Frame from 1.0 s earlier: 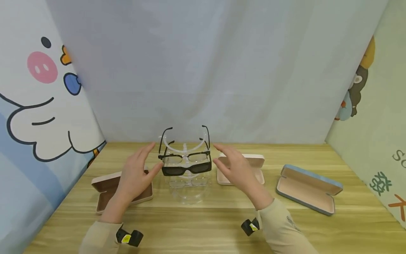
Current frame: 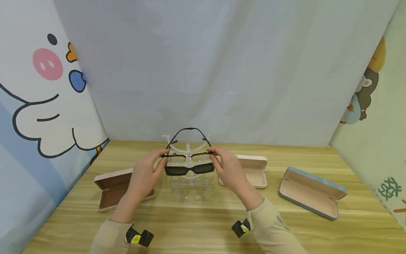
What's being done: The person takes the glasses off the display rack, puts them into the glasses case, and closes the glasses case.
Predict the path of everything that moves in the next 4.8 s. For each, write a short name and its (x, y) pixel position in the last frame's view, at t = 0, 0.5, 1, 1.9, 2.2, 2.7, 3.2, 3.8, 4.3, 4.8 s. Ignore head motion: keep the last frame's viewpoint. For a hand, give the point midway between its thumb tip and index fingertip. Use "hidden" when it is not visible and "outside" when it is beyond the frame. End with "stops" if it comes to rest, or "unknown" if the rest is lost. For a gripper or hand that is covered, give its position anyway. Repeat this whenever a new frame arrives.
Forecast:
black half-rim eyeglasses: (188, 157) (195, 155) (218, 158) (253, 169) (259, 175) (260, 178) (270, 180) (289, 184) (304, 190) (309, 193)
left hand: (169, 153) (174, 150) (195, 154) (228, 165) (234, 170) (238, 170) (247, 168) (261, 171) (274, 174) (282, 176)
right hand: (206, 151) (214, 150) (236, 154) (268, 164) (274, 167) (274, 172) (282, 176) (300, 182) (316, 187) (323, 192)

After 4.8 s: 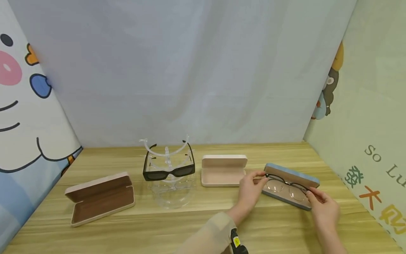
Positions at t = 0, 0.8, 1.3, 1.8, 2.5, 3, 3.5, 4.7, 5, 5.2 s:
left hand: (262, 172) (260, 180) (262, 178) (263, 170) (265, 171) (263, 171) (263, 173) (252, 180) (241, 180) (232, 183)

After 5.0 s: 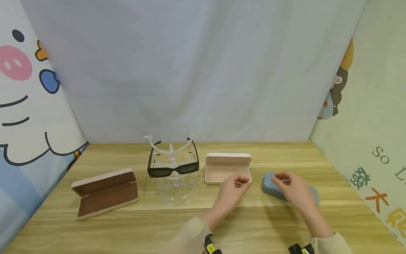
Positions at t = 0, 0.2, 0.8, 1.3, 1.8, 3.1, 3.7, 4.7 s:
black sunglasses: (174, 169) (174, 169) (174, 169) (174, 169) (174, 169) (183, 172) (202, 174) (225, 173)
left hand: (245, 179) (236, 181) (196, 186) (163, 179) (154, 168) (153, 172) (168, 176) (195, 168)
right hand: (267, 173) (255, 172) (228, 168) (208, 164) (199, 160) (205, 160) (223, 163) (244, 166)

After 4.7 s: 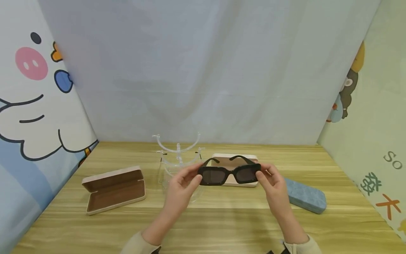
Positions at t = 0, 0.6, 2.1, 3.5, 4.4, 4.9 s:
black sunglasses: (230, 174) (235, 173) (245, 172) (248, 170) (246, 169) (240, 169)
left hand: (200, 168) (207, 167) (215, 165) (220, 165) (221, 166) (217, 166)
right hand: (250, 168) (253, 167) (261, 165) (262, 163) (261, 163) (255, 165)

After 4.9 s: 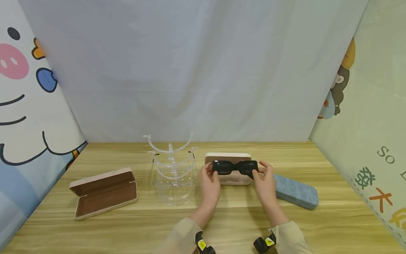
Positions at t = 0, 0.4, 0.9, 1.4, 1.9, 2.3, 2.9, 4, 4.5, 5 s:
black sunglasses: (235, 167) (230, 168) (228, 170) (228, 169) (227, 167) (227, 171) hidden hidden hidden hidden
left hand: (212, 165) (209, 166) (208, 167) (207, 163) (209, 162) (207, 160) (206, 168) (209, 176) (198, 190) (165, 189)
right hand: (251, 163) (244, 165) (242, 167) (243, 158) (242, 158) (243, 161) (243, 170) (242, 171) (225, 173) (202, 174)

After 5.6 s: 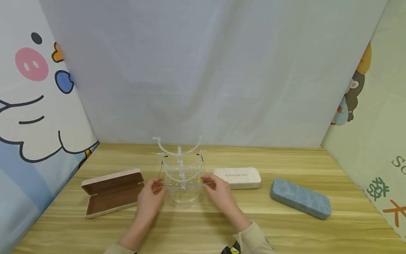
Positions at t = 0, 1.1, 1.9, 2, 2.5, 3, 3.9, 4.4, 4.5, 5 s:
thin silver-frame eyeglasses: (183, 185) (185, 178) (186, 175) (186, 175) (185, 176) (182, 177) (163, 182) (143, 186) (138, 187) (124, 190)
left hand: (164, 180) (164, 175) (162, 173) (161, 172) (160, 172) (159, 172) (142, 177) (123, 181) (120, 181) (103, 183)
right hand: (199, 178) (205, 171) (207, 168) (207, 168) (207, 169) (205, 171) (186, 176) (164, 178) (160, 180) (146, 181)

